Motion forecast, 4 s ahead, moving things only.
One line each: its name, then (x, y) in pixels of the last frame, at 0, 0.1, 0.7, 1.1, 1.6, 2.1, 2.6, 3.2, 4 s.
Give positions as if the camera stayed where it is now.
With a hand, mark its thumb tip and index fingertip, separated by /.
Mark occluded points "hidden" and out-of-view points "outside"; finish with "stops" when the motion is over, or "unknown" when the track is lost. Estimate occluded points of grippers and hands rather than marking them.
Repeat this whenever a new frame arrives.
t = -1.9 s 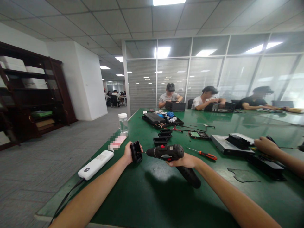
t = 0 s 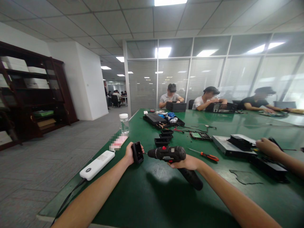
right hand: (174, 168)/(171, 166) (174, 168)/(172, 166) (174, 161)/(168, 162) (173, 163)/(166, 158) (173, 163)/(169, 162) stops

